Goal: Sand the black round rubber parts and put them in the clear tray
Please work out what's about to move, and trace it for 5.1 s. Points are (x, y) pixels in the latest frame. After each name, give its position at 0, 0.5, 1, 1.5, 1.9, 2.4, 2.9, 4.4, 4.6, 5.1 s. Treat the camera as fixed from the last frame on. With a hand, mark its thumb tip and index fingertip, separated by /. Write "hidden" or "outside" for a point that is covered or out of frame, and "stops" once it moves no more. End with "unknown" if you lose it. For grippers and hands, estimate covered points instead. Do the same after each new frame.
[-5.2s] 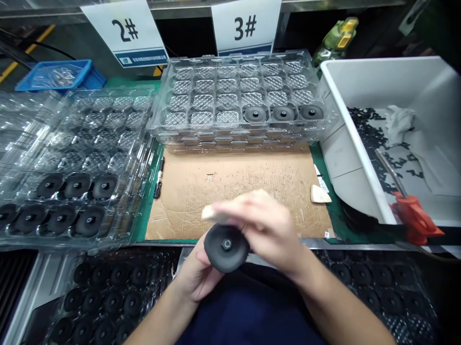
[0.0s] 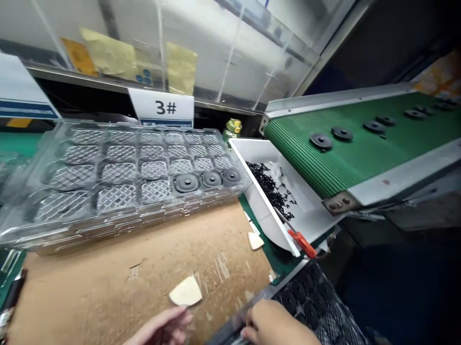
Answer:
black round rubber part: (321, 142) (321, 142) (319, 139) (353, 154) outside outside outside (272, 278) (291, 259) (279, 249)
right hand: (247, 335)/(246, 334) (263, 164)/(257, 158) (308, 140)/(316, 132) (338, 153)/(345, 139) outside/(255, 324) outside (187, 318)/(179, 291) (266, 288)/(276, 263) (281, 258)/(294, 246) (271, 247)/(282, 238)

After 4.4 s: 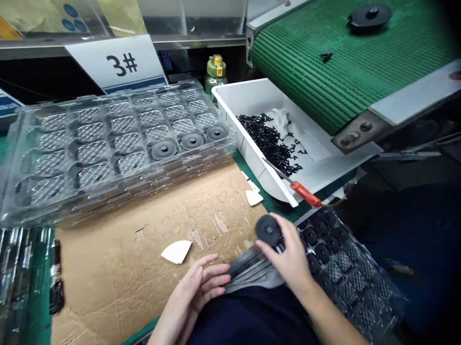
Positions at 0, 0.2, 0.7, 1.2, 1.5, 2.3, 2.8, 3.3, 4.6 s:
black round rubber part: (268, 230) (297, 211) (285, 204) (296, 212) stops
left hand: (202, 264)/(216, 256) (216, 270)/(225, 262) (214, 275)/(222, 266) (184, 259)/(193, 251) stops
right hand: (261, 239)/(272, 216) (282, 210)/(299, 197) (273, 202)/(287, 192) (282, 208)/(300, 197) (281, 212)/(298, 201) (276, 209)/(299, 195) (283, 215)/(302, 199) (285, 213)/(302, 198) (281, 212)/(300, 198)

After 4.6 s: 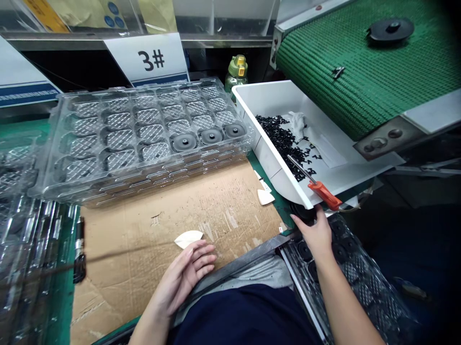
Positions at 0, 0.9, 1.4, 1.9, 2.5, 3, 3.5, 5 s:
black round rubber part: (390, 31) (390, 31) (381, 33) (269, 253) (174, 290) (123, 299) (135, 300) hidden
cream wedge-shaped sanding sponge: (189, 238) (189, 238) (189, 238) (189, 238) (189, 238) (181, 251) outside outside
right hand: (292, 213)/(312, 202) (364, 261)/(341, 232) (381, 8)/outside (268, 312)/(243, 258) (189, 273)/(184, 251) (175, 263)/(171, 252) outside outside

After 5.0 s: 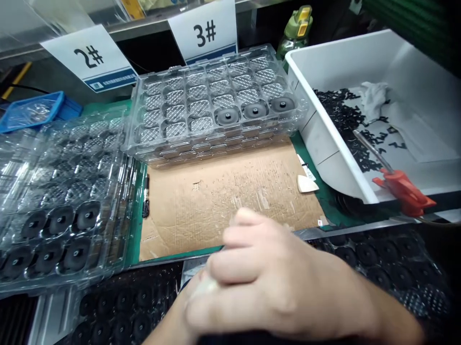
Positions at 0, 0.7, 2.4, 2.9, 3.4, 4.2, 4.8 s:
black round rubber part: hidden (199, 259) (205, 233) (201, 196) (190, 200) (157, 263) (145, 278)
cream wedge-shaped sanding sponge: (204, 288) (238, 207) hidden (236, 197) (238, 195) (182, 323) (221, 261)
left hand: (237, 253)/(247, 260) (174, 256)/(212, 232) (192, 224)/(207, 204) (181, 197)/(204, 182) (170, 206)/(194, 187) (134, 287)/(159, 234) (107, 322)/(149, 245)
right hand: (226, 291)/(204, 296) (241, 211)/(236, 201) (203, 209)/(182, 212) (242, 199)/(234, 192) (242, 194)/(237, 188) (194, 312)/(171, 312) (224, 265)/(207, 251)

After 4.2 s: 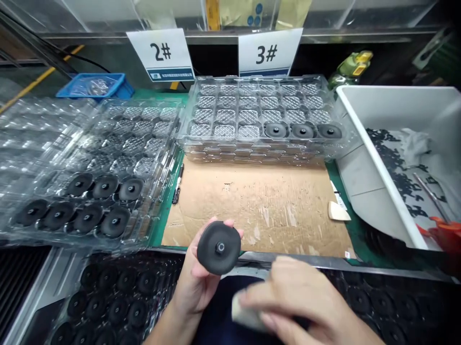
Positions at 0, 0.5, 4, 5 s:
black round rubber part: (219, 247) (220, 258) hidden (227, 231)
cream wedge-shaped sanding sponge: (246, 310) (278, 261) (217, 226) (223, 237)
left hand: (203, 263)/(216, 221) (196, 288)/(216, 228) unknown
right hand: (261, 303)/(239, 297) (281, 266)/(270, 248) (247, 232)/(221, 227) (240, 267)/(221, 241)

